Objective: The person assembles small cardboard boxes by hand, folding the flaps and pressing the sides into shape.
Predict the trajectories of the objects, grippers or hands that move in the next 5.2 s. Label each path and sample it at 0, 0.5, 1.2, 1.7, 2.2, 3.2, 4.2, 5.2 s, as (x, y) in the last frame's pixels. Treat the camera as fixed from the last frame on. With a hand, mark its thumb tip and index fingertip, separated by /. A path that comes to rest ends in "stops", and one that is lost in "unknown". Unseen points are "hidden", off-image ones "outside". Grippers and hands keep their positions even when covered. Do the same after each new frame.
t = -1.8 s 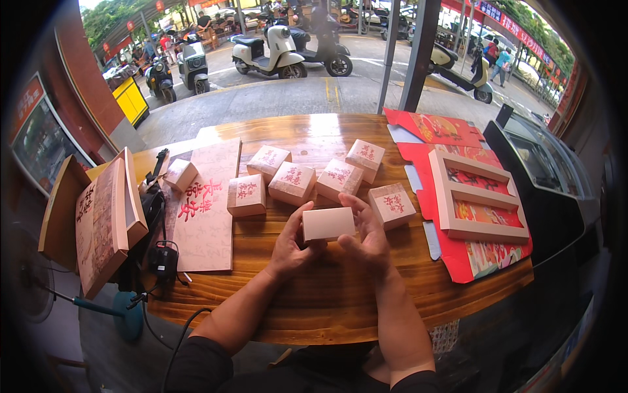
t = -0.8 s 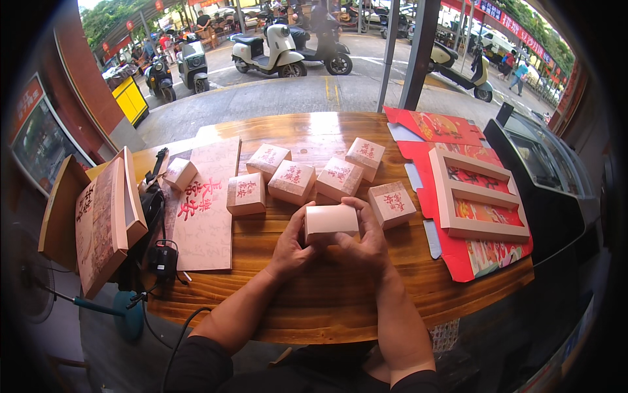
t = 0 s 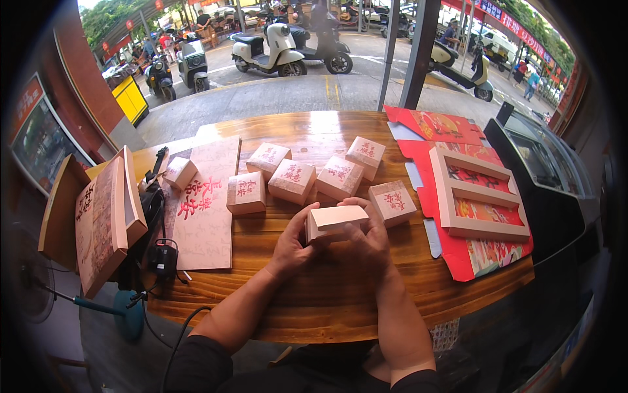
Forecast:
small pink cardboard box with red characters: (335, 225) (334, 226) (311, 206) (310, 204) (308, 204) (312, 208) stops
left hand: (327, 240)/(316, 203) (328, 245)/(317, 205) (308, 228)/(307, 207) (310, 229)/(306, 207) (307, 227)/(304, 206) (310, 232)/(309, 205) (308, 229)/(312, 211) (307, 226)/(313, 210)
right hand: (344, 225)/(346, 202) (348, 211)/(345, 210) (325, 231)/(332, 199) (325, 230)/(335, 203) (326, 228)/(333, 210) (343, 213)/(335, 206) (342, 214)/(336, 206) (337, 216)/(333, 209)

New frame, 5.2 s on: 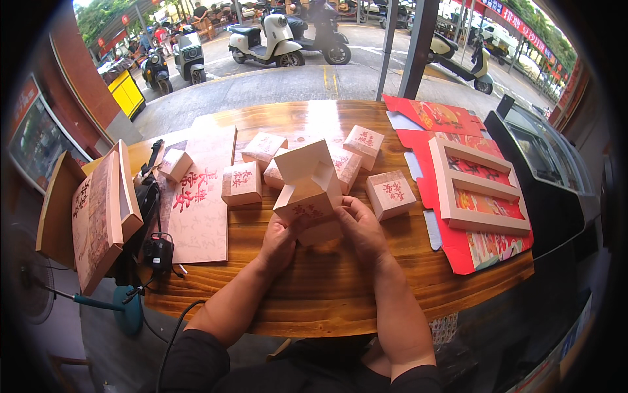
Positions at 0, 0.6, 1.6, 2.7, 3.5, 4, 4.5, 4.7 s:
small pink cardboard box with red characters: (309, 199) (308, 200) (309, 200) (309, 200) (323, 225) (324, 227) (330, 214) (329, 207)
right hand: (335, 206)/(331, 200) (333, 208)/(329, 202) (334, 208)/(329, 203) (337, 205)/(337, 201) (333, 211)/(332, 202) (341, 204)/(335, 199) (359, 194)/(354, 191) (352, 199)/(361, 188)

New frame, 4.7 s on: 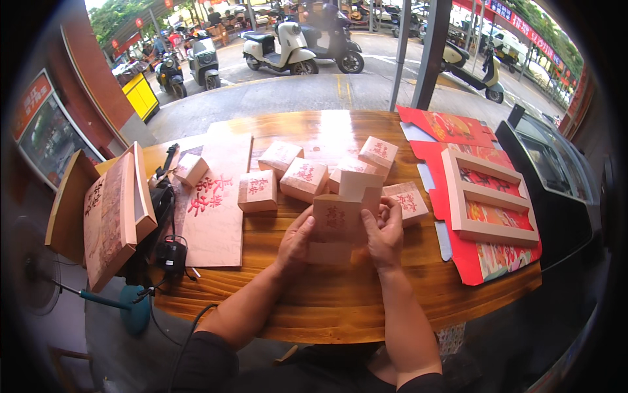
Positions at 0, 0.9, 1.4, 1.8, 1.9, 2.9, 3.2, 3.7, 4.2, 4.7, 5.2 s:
small pink cardboard box with red characters: (343, 216) (341, 223) (339, 236) (337, 240) (338, 240) (333, 245) (332, 245) (336, 250) (350, 242) (352, 238) (341, 215)
left hand: (314, 218)/(327, 204) (324, 230)/(322, 199) (319, 224)/(322, 217) (322, 226)/(323, 211) (324, 229)/(322, 211) (320, 226)/(324, 207) (315, 220)/(320, 209) (320, 225)/(328, 220) (319, 230)/(328, 207) (338, 248)/(335, 215) (327, 232)/(320, 197)
right hand: (366, 209)/(375, 198) (351, 222)/(357, 198) (352, 220)/(355, 211) (353, 217)/(358, 209) (354, 219)/(356, 215) (344, 231)/(347, 224) (337, 236)/(341, 223) (343, 229)/(344, 225) (362, 213)/(358, 215) (373, 206)/(358, 213) (353, 220)/(364, 189)

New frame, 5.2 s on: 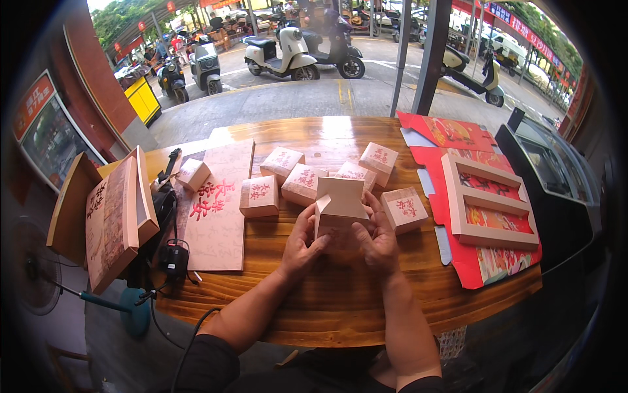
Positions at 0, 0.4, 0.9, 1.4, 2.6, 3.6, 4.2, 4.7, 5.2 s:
small pink cardboard box with red characters: (341, 220) (336, 235) (336, 243) (338, 239) (333, 238) (347, 230) (343, 234) (340, 233) (338, 241)
left hand: (328, 237)/(321, 203) (322, 232)/(321, 211) (321, 231)/(322, 217) (327, 238)/(325, 218) (323, 237)/(323, 222) (323, 237)/(325, 207) (335, 245)/(328, 212) (331, 240)/(324, 209) (324, 248)/(321, 212)
right hand: (353, 225)/(364, 194) (347, 230)/(350, 209) (348, 230)/(352, 220) (350, 230)/(356, 223) (342, 238)/(348, 229) (367, 213)/(360, 208) (374, 210)/(361, 206) (341, 243)/(345, 215) (348, 230)/(345, 218)

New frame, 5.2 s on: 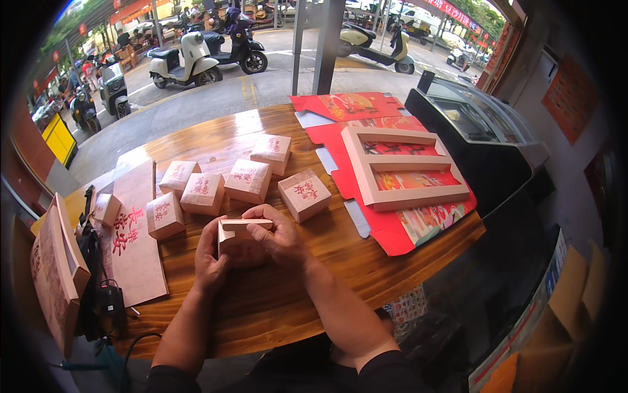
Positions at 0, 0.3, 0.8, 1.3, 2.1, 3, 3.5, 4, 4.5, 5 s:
small pink cardboard box with red characters: (243, 242) (248, 240) (216, 223) (212, 217) (218, 216) (218, 216) (230, 214) (233, 221) (236, 220) (229, 223)
left hand: (231, 252)/(222, 217) (237, 256)/(228, 218) (195, 232)/(203, 212) (196, 235)/(193, 212) (203, 238)/(204, 207) (200, 238)/(209, 214) (203, 228)/(220, 214) (207, 231)/(221, 220) (210, 233)/(216, 209) (205, 233)/(208, 204)
right hand: (248, 229)/(245, 217) (266, 206)/(255, 213) (235, 255)/(233, 214) (238, 242)/(239, 219) (250, 219)/(244, 212) (249, 220)/(249, 218) (249, 223)/(253, 209) (248, 228)/(253, 211) (247, 228)/(261, 192) (250, 228)/(256, 193)

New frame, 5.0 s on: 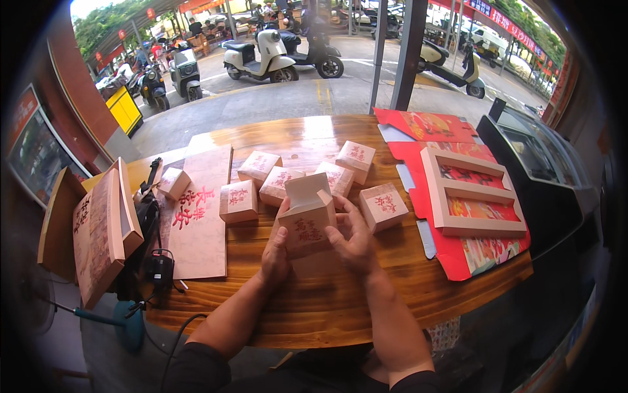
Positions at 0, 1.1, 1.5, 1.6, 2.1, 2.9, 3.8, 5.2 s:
small pink cardboard box with red characters: (307, 221) (318, 244) (319, 248) (319, 249) (319, 249) (314, 257) (329, 250) (319, 234)
left hand: (283, 226)/(289, 199) (298, 230)/(303, 219) (303, 234)/(302, 215) (304, 236)/(298, 212) (303, 234)/(303, 212) (296, 232)/(302, 226) (298, 238)/(306, 216) (307, 240)/(295, 202)
right hand: (328, 229)/(338, 197) (332, 224)/(336, 214) (332, 224)/(335, 219) (332, 223)/(335, 220) (331, 227)/(333, 222) (318, 240)/(327, 235) (339, 216)/(336, 222) (326, 229)/(333, 205)

